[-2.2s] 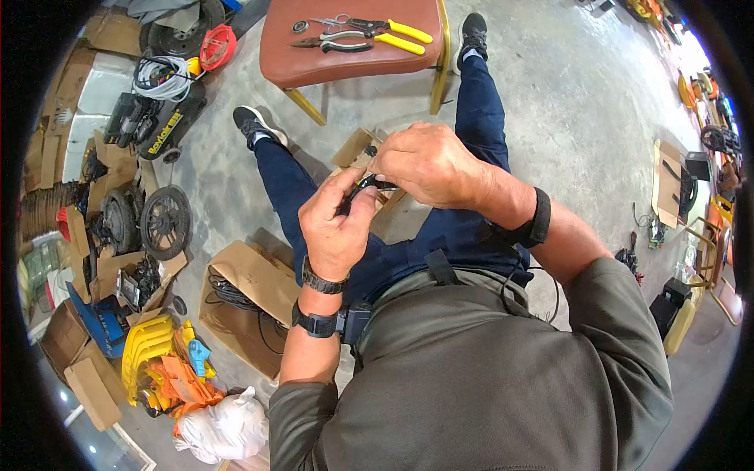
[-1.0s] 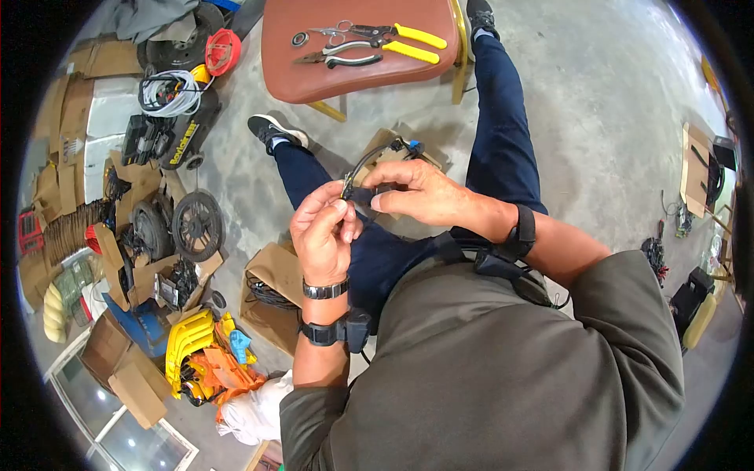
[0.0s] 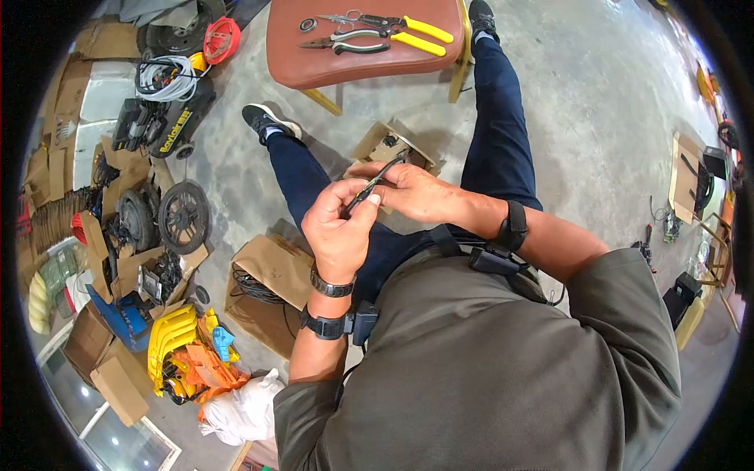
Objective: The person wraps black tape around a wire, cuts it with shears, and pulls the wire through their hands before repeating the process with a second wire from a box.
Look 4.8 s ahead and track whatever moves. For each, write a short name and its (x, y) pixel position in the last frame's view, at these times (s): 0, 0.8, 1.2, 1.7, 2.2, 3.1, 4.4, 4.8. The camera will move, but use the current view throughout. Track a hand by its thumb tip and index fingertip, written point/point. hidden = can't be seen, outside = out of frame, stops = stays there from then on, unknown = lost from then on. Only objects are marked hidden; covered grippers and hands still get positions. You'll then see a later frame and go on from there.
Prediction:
black wire with blue connector: (372, 185) (392, 220) (392, 218) (385, 223) (395, 198) (382, 201) (390, 204) (384, 201)
roll of black tape: (396, 208) (403, 226) (368, 201) (359, 189) (353, 207) (410, 219) (404, 237) (398, 213)
left hand: (372, 197)/(364, 186) (389, 225)/(388, 217) (385, 227)/(385, 216) (377, 234)/(366, 227) (370, 228)/(356, 228) (378, 211)/(376, 199) (375, 219)/(362, 194) (378, 219)/(362, 193)
right hand: (367, 192)/(355, 185) (377, 200)/(371, 196) (376, 205)/(360, 189) (368, 199)/(348, 172) (379, 226)/(346, 190) (402, 194)/(395, 195) (386, 220)/(395, 230) (389, 221)/(388, 214)

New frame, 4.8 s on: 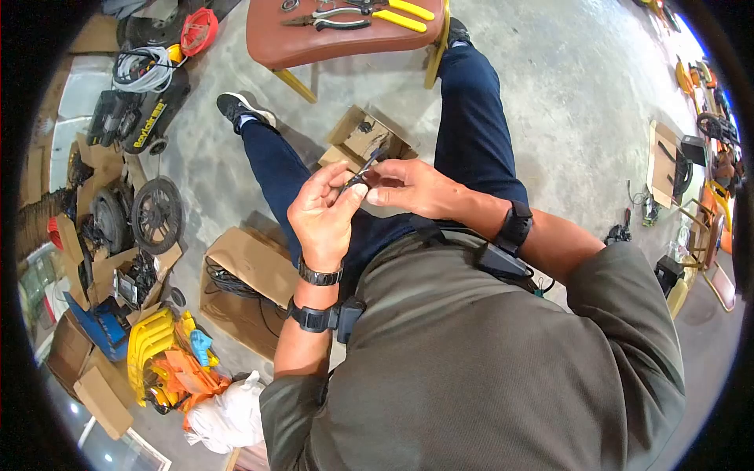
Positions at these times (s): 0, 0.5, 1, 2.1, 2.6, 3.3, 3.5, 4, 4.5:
black wire with blue connector: (365, 168) (362, 184) (364, 186) (337, 190) (345, 183) (369, 160) (369, 159) (367, 166) (356, 182)
roll of black tape: (379, 183) (372, 182) (373, 196) (348, 157) (368, 183) (387, 183) (380, 179) (376, 182) (372, 186)
left hand: (359, 188)/(342, 161) (360, 193)/(356, 170) (361, 194)/(360, 171) (348, 190)/(338, 174) (346, 188)/(345, 160) (357, 186)/(349, 155) (355, 182)/(341, 153) (357, 185)/(345, 153) (362, 188)/(358, 163)
right hand: (371, 190)/(369, 186) (364, 157)/(361, 155) (352, 177)/(355, 178) (368, 179)/(336, 140) (374, 193)/(353, 161) (370, 169)/(367, 179) (374, 175)/(371, 184) (366, 178)/(368, 180) (375, 152)/(367, 147)

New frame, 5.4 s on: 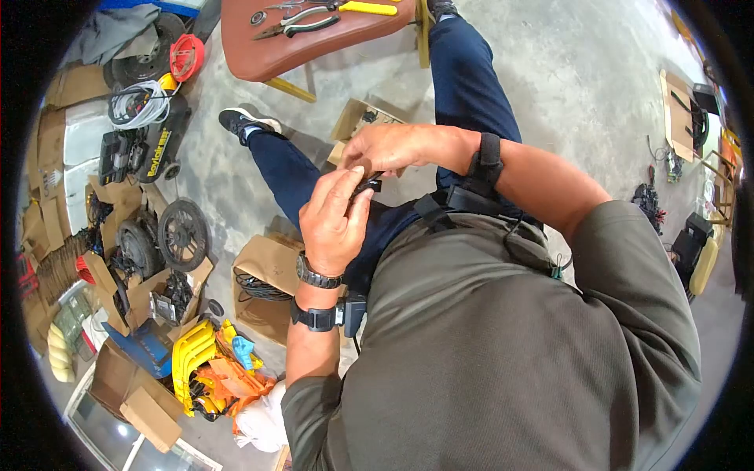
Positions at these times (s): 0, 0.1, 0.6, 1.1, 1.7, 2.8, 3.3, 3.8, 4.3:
black wire with blue connector: (365, 184) (365, 182) (359, 174) (352, 164) (342, 151) (352, 209) (357, 201) (362, 193) (367, 185)
roll of black tape: (375, 185) (369, 180) (333, 150) (349, 165) (356, 183) hidden hidden hidden (362, 152)
left hand: (364, 190)/(358, 168) (363, 193)/(353, 167) (352, 190)/(330, 173) (337, 185)/(321, 163) (329, 176)/(315, 155) (356, 211)/(349, 196) (366, 254)/(368, 241) (394, 212)/(396, 205) (372, 194)/(364, 187)
right hand: (352, 179)/(350, 178) (343, 171)/(332, 163) (345, 162)/(324, 133) (368, 181)/(333, 140) (360, 174)/(355, 164) (405, 162)/(408, 156) (374, 201)/(371, 206) (379, 181)/(379, 190) (373, 167)/(373, 166)

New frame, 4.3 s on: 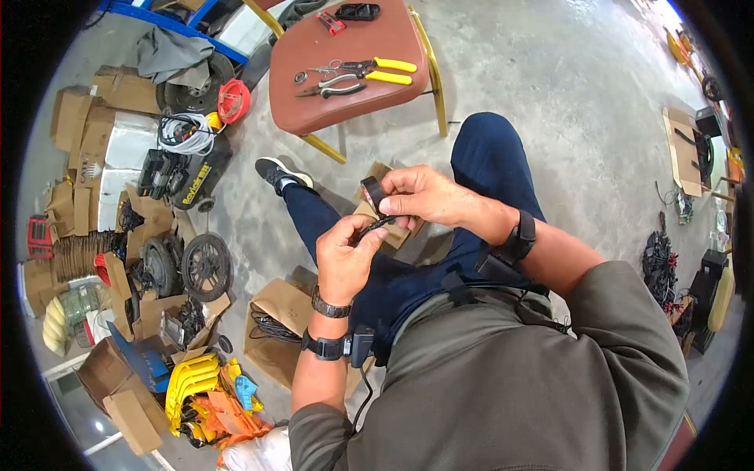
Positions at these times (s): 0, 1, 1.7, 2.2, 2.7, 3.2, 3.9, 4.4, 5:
black wire with blue connector: (377, 224) (387, 213) (386, 215) (367, 217) (386, 200) (393, 199) (398, 196) (396, 196) (392, 201)
roll of black tape: (373, 194) (374, 174) (379, 192) (387, 206) (400, 224) (409, 221) (410, 228) (404, 229) (403, 228)
left hand: (380, 232)/(374, 225) (379, 230)/(376, 217) (386, 224)/(384, 213) (375, 221)/(371, 205) (381, 223)/(378, 205) (386, 224)/(383, 205) (389, 227)/(385, 208) (386, 227)/(378, 205) (379, 230)/(371, 203)
right hand: (382, 206)/(382, 208) (383, 188)/(376, 181) (396, 211)/(393, 203) (395, 225)/(397, 216) (400, 211)/(391, 213) (404, 204)/(389, 211) (394, 212)/(390, 222) (391, 215)/(388, 226) (399, 214)/(390, 214)

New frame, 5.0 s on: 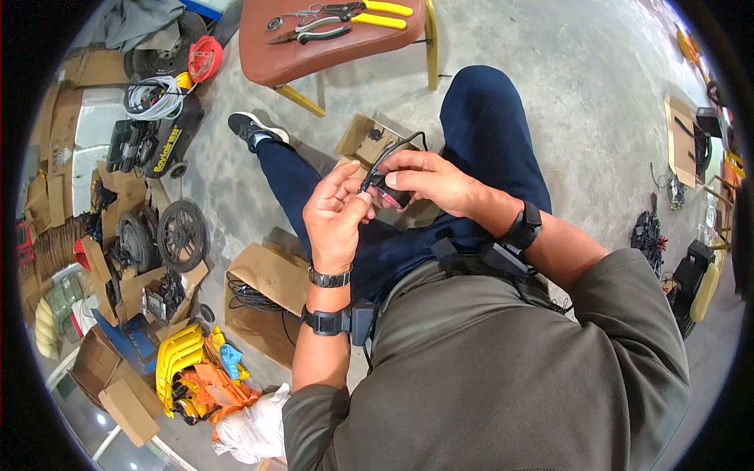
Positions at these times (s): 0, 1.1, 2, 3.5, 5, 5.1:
black wire with blue connector: (381, 160) (384, 181) (385, 193) (403, 134) (358, 145) (372, 124)
roll of black tape: (394, 192) hidden (377, 172) (377, 175) hidden hidden
left hand: (365, 195)/(356, 163) (381, 200)/(370, 178) (382, 205)/(377, 197) (362, 181)/(359, 162) (353, 167)/(348, 151) (357, 162)/(349, 146)
right hand: (389, 177)/(377, 175) (390, 199)/(382, 199) (383, 178)/(370, 167) (395, 198)/(375, 155) (390, 133)/(386, 110) (407, 114)/(410, 92)

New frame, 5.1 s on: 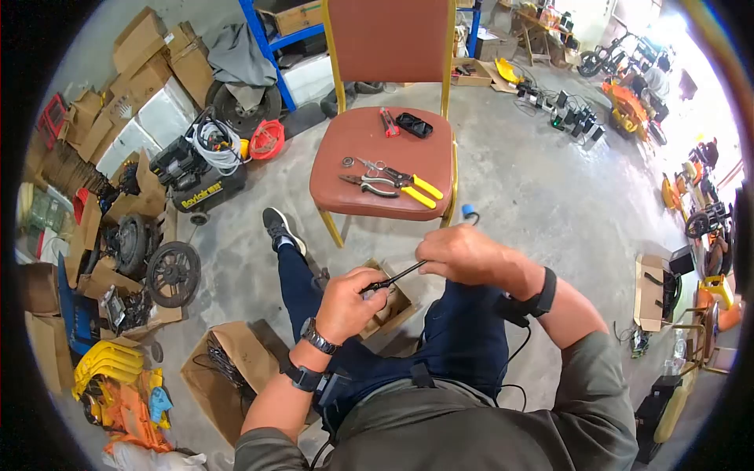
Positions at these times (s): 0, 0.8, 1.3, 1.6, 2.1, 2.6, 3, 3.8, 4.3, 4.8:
black wire with blue connector: (403, 273) (428, 328) (411, 321) (402, 320) (404, 321) (426, 319) (443, 318) (401, 323) (401, 326) (417, 327)
roll of black tape: hidden hidden (388, 306) (388, 304) (387, 302) (390, 307) (402, 338) (393, 344) hidden hidden
left hand: (386, 293)/(383, 281) (399, 335)/(401, 324) (396, 328)/(387, 317) (382, 323)/(380, 315) (386, 326)/(384, 323) (389, 318)/(390, 313) (384, 317)/(390, 305) (400, 333)/(399, 314) (400, 335)/(398, 321) (401, 337)/(398, 328)
right hand: (425, 273)/(431, 261) (407, 307)/(399, 303) (392, 303)/(381, 293) (393, 304)/(384, 289) (392, 300)/(385, 290) (400, 318)/(385, 290) (413, 358)/(391, 319) (414, 329)/(412, 319) (412, 328)/(413, 323) (410, 312)/(401, 315)

